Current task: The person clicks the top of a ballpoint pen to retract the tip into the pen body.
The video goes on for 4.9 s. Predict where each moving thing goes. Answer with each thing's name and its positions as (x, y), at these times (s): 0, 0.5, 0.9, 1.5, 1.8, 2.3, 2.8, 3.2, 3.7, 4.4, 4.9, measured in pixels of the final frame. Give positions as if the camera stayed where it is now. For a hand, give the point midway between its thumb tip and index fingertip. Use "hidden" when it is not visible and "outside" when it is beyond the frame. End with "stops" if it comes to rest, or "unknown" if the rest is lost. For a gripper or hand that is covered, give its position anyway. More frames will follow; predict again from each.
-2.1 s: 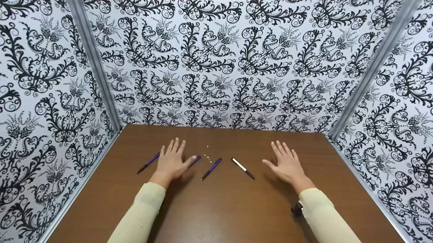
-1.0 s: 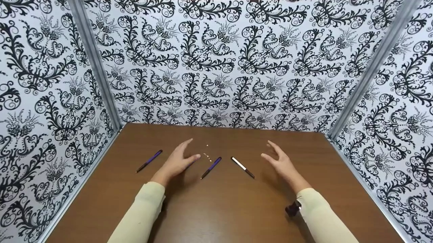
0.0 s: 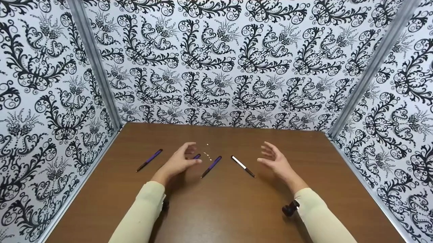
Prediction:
left hand: (200, 154) (198, 155) (194, 157) (187, 158) (183, 159) (175, 159) (171, 159) (169, 161) (165, 160) (156, 159) (150, 159)
right hand: (263, 153) (259, 152) (250, 152) (239, 151) (234, 150) (225, 149) (218, 150) (212, 150) (205, 151) (195, 152) (187, 152)

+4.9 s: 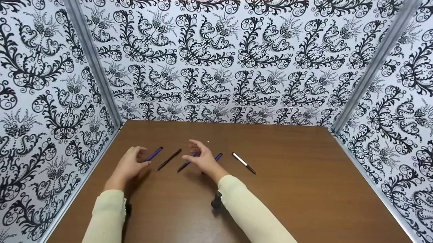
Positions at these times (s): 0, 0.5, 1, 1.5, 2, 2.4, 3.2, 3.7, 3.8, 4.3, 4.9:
blue ballpoint pen: (151, 157) (151, 157) (151, 157) (151, 157) (147, 157) (147, 157) (156, 153) (165, 151) (168, 150) (178, 150) (189, 147)
left hand: (150, 157) (147, 159) (147, 159) (149, 162) (150, 163) (149, 163) (159, 157) (170, 155) (173, 155) (182, 155) (194, 155)
right hand: (187, 150) (181, 151) (178, 151) (174, 152) (173, 153) (173, 153) (178, 148) (188, 143) (191, 141) (197, 139) (205, 139)

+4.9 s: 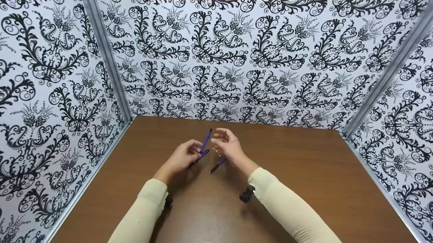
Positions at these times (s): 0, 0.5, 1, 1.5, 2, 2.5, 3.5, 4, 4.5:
blue ballpoint pen: (204, 145) (216, 146) (222, 147) (229, 149) (230, 149) (231, 149) stops
left hand: (203, 153) (215, 155) (221, 156) (228, 158) (231, 158) (232, 158) stops
right hand: (215, 137) (222, 136) (227, 135) (231, 137) (232, 137) stops

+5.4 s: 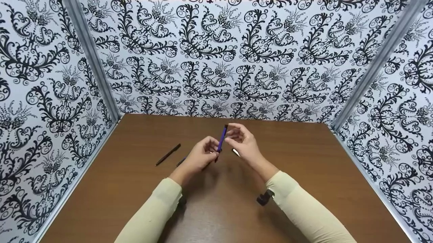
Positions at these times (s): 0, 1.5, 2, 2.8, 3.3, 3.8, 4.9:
blue ballpoint pen: (221, 142) (200, 146) (185, 145) (168, 145) (163, 145) (158, 145) (150, 148)
left hand: (219, 152) (196, 154) (183, 154) (167, 152) (161, 153) (157, 152) (148, 154)
right hand: (228, 134) (225, 149) (224, 151) (221, 152) (217, 152) (212, 151) (208, 152)

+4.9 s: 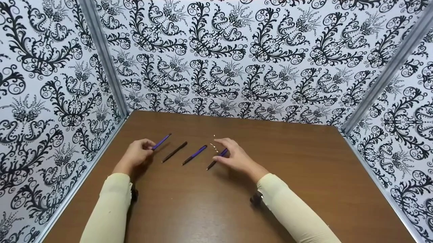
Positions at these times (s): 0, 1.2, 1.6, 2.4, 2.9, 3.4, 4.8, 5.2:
left hand: (154, 151) (154, 153) (154, 153) (161, 150) (164, 150) (167, 151) (174, 156) (173, 157)
right hand: (215, 151) (216, 151) (216, 151) (211, 147) (204, 144) (198, 144) (191, 140) (191, 140)

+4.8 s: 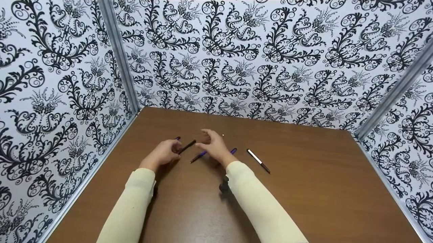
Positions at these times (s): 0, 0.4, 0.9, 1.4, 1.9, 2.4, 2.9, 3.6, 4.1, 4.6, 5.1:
black ballpoint pen: (184, 148) (184, 148) (184, 149) (186, 147) (192, 143) (204, 143) (215, 143) (229, 144) (235, 147) (238, 148) (239, 148)
left hand: (182, 153) (182, 154) (182, 154) (183, 151) (190, 149) (203, 150) (212, 152) (228, 155) (235, 158) (238, 158) (239, 158)
right hand: (200, 138) (200, 139) (201, 139) (202, 138) (210, 134) (221, 130) (229, 131) (237, 132) (241, 132) (242, 133) (241, 136)

